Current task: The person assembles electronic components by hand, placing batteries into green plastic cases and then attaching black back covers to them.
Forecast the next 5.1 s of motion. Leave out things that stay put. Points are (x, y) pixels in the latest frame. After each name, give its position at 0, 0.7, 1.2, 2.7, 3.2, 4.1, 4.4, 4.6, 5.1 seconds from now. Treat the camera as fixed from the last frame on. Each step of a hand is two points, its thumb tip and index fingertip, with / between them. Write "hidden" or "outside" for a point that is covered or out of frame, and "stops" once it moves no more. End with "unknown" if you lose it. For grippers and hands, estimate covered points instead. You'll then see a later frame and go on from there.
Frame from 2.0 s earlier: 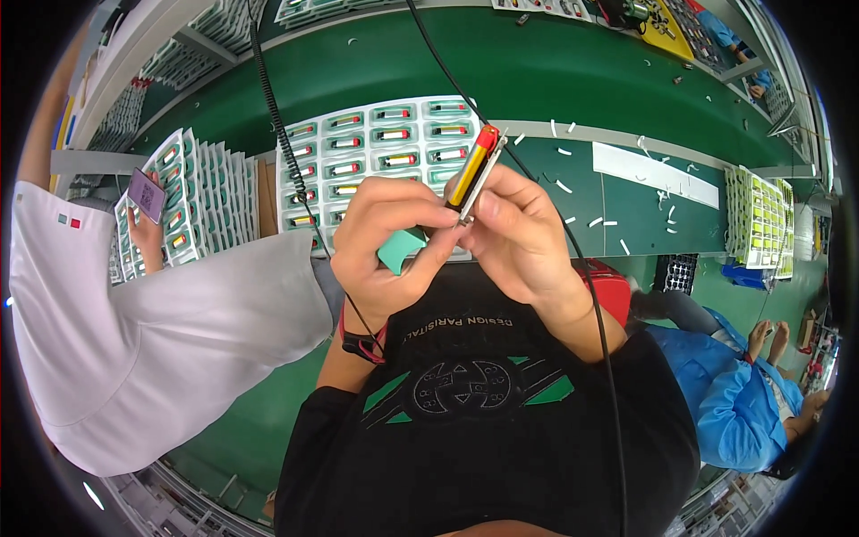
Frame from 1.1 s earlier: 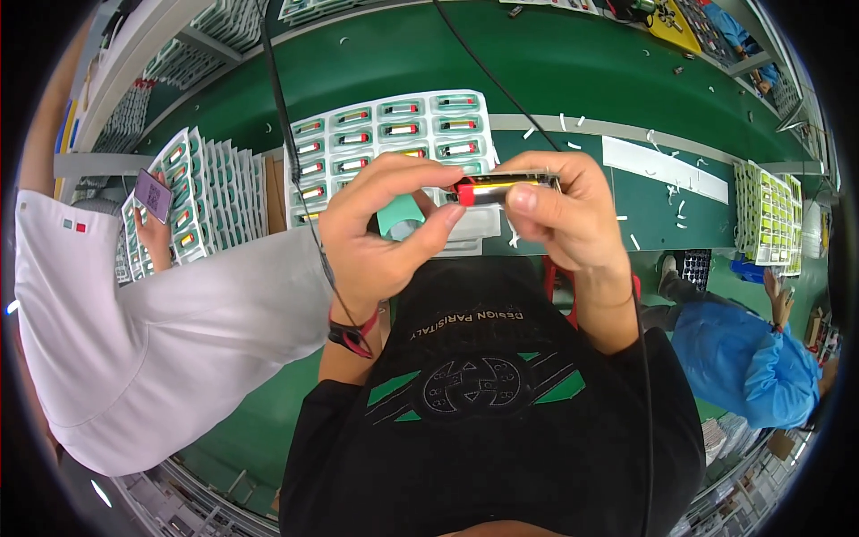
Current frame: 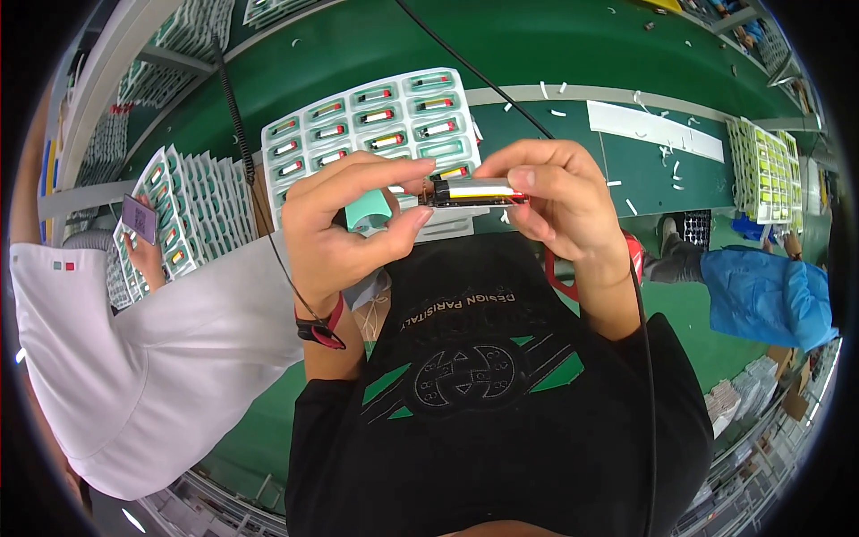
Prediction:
green plastic case: (368, 211) (378, 228) (401, 235) (450, 195) (448, 215) (383, 273) (384, 290) (390, 292) (393, 270)
battery module with red end: (476, 193) (483, 194) (490, 205) (448, 193) hidden hidden hidden hidden hidden
left hand: (418, 214)/(424, 169) (421, 228)/(429, 201) (442, 236)/(447, 218) (440, 218)/(415, 195) (435, 226)/(438, 205) (379, 278)/(383, 269) (382, 296)/(383, 285) (389, 297)/(391, 286) (392, 275)/(397, 264)
right hand: (511, 177)/(483, 172) (532, 166)/(495, 158) (530, 177)/(503, 174) (471, 194)/(489, 156) (457, 224)/(455, 207) (393, 283)/(399, 268) (395, 299)/(397, 278) (403, 299)/(407, 285) (409, 268)/(417, 257)

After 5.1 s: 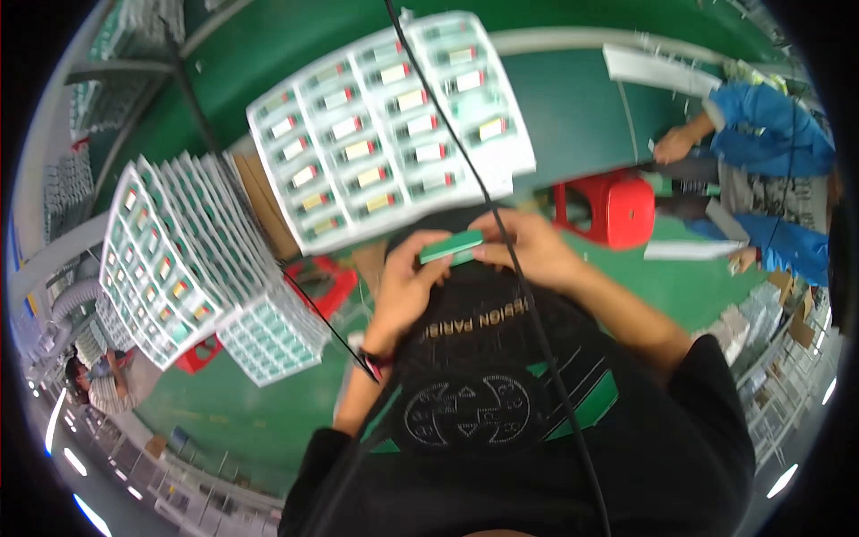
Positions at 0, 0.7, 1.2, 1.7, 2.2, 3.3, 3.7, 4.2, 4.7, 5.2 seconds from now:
green plastic case: (451, 247) (402, 204) (391, 293) (412, 307) (482, 311) (485, 245) (447, 258) (417, 268) (386, 236) (407, 250)
battery module with red end: hidden hidden (373, 279) (404, 300) (481, 312) hidden hidden hidden hidden hidden
left hand: (450, 253)/(451, 239) (391, 226)/(379, 189) (358, 269)/(327, 281) (389, 275)/(345, 279) (437, 348)/(434, 374) (473, 257)/(477, 234) (436, 267)/(440, 250) (405, 272)/(408, 257) (368, 239)/(371, 219) (399, 252)/(401, 237)
right hand: (473, 243)/(474, 228) (416, 209)/(400, 172) (402, 289)/(393, 268) (432, 306)/(445, 312) (466, 292)/(509, 254) (492, 251)/(488, 233) (455, 260)/(464, 247) (426, 266)/(429, 250) (395, 244)/(395, 217) (414, 260)/(419, 245)

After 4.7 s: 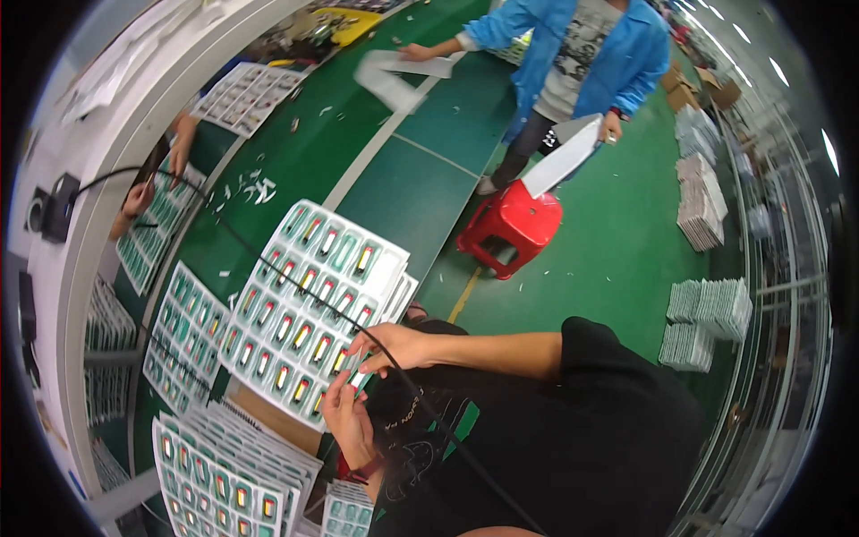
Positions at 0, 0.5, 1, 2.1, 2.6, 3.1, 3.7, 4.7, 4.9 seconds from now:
green plastic case: (357, 372) (380, 373) (386, 366) (302, 384) (326, 354) (327, 342) (371, 358) (362, 315) (372, 307)
battery module with red end: hidden hidden hidden (301, 393) (325, 357) (326, 344) hidden hidden hidden
left hand: (348, 383)/(342, 370) (376, 378)/(371, 369) (379, 375)/(372, 366) (291, 405)/(272, 395) (312, 374)/(299, 359) (326, 357)/(313, 349) (368, 364)/(364, 359) (351, 315)/(346, 312) (358, 296)/(352, 296)
right hand: (362, 371)/(352, 356) (388, 374)/(385, 364) (390, 363)/(391, 353) (312, 391)/(305, 381) (322, 352)/(327, 351) (326, 342)/(327, 332) (375, 362)/(381, 351) (364, 325)/(361, 309) (371, 302)/(370, 289)

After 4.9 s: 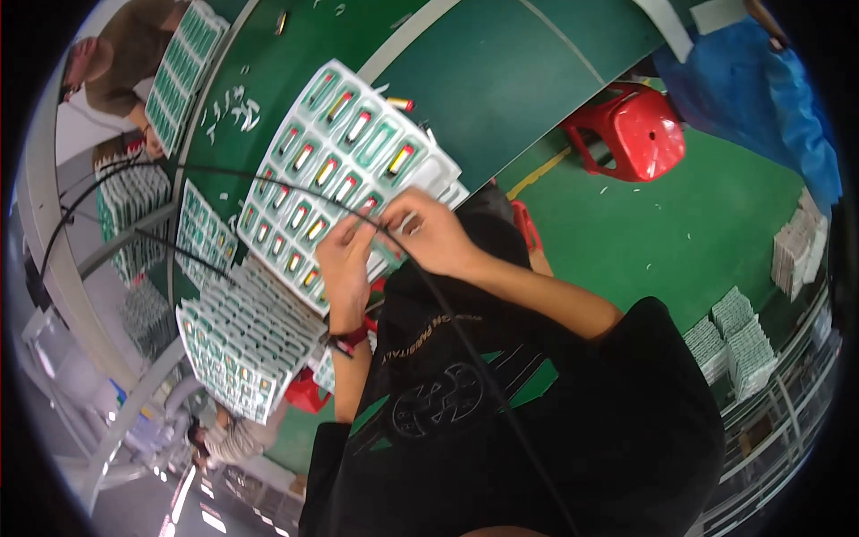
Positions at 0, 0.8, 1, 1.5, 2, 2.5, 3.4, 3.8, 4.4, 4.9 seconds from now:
green plastic case: (384, 238) (376, 220) (374, 223) (368, 231) (369, 221) (369, 226) (355, 223) (311, 210) (321, 283) (298, 285)
battery module with red end: hidden (375, 209) (367, 215) (353, 232) (355, 223) (357, 236) (359, 243) (400, 165) (458, 72) (458, 72)
battery module with red end: (399, 103) (399, 103) (399, 103) (399, 103) (399, 103) (399, 103) (399, 103) (400, 105) (402, 106) (445, 118)
left hand: (370, 220)/(367, 209) (363, 210)/(359, 189) (357, 220)/(352, 195) (351, 232)/(347, 205) (367, 230)/(349, 197) (377, 249)/(363, 222) (356, 232)/(353, 223) (328, 221)/(326, 219) (318, 282)/(310, 265) (291, 296)/(273, 266)
right hand: (381, 237)/(385, 218) (383, 210)/(386, 195) (377, 221)/(378, 202) (369, 229)/(367, 214) (368, 216)/(368, 197) (361, 214)/(372, 214) (356, 225)/(356, 228) (402, 166)/(407, 155) (415, 111)/(416, 97) (458, 139)/(452, 141)

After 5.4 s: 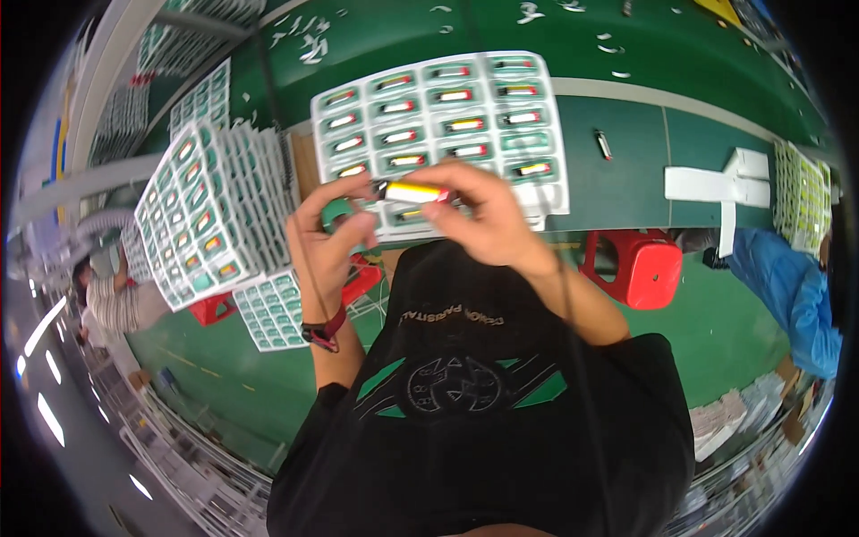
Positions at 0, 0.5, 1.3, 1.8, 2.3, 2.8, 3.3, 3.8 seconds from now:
green plastic case: (338, 215) (329, 239) (347, 249) (316, 237) (299, 211) (317, 209) (386, 210) (407, 236)
battery module with red end: (413, 192) (366, 207) (381, 198) (377, 258) (361, 221) (375, 213) (414, 229) (391, 248)
left hand: (365, 212)/(362, 184) (364, 237)/(351, 217) (382, 235)/(368, 213) (355, 241)/(357, 196) (338, 211)/(338, 180) (352, 213)/(355, 173) (377, 234)/(352, 183) (398, 250)/(384, 200)
right hand: (426, 212)/(411, 181) (383, 218)/(383, 180) (400, 210)/(395, 179) (434, 258)/(415, 221) (431, 239)/(421, 179) (440, 225)/(429, 199) (461, 244)/(474, 197) (449, 249)/(447, 215)

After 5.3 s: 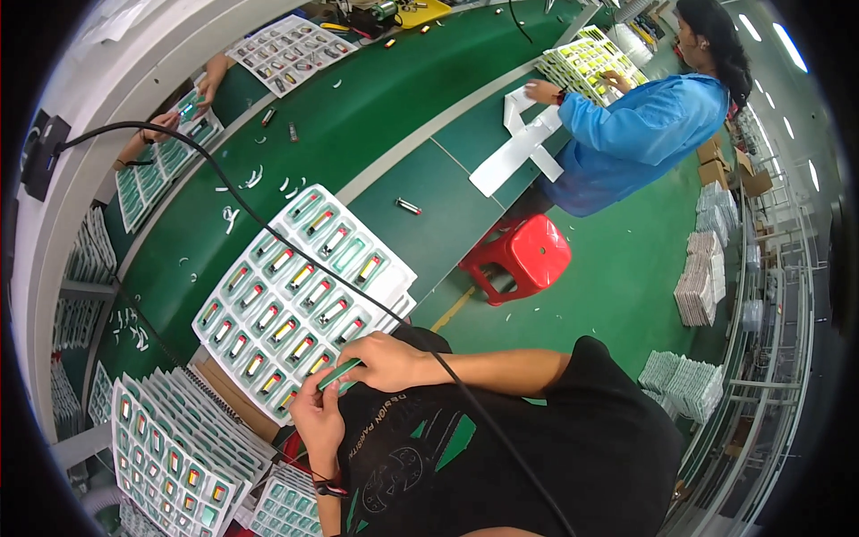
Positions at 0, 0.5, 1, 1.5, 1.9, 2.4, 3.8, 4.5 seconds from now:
green plastic case: (340, 375) (352, 389) (364, 398) (375, 404) (378, 394) (356, 347) (396, 294) (396, 294)
battery module with red end: hidden (357, 386) (366, 396) (374, 395) (380, 394) hidden (395, 294) (395, 294)
white tray of green cases: (298, 302) (298, 302) (298, 302) (298, 302) (298, 302) (298, 302) (300, 306) (219, 270)
left hand: (332, 382)/(328, 369) (351, 395)/(350, 385) (361, 404)/(358, 394) (377, 413)/(370, 394) (374, 403)/(370, 390) (355, 355)/(349, 343) (222, 371)/(224, 367) (146, 325)/(148, 325)
right hand: (348, 379)/(343, 367) (362, 393)/(358, 382) (371, 393)/(364, 382) (393, 402)/(376, 389) (381, 394)/(379, 383) (365, 342)/(361, 329) (356, 211)/(356, 211) (269, 164)/(270, 163)

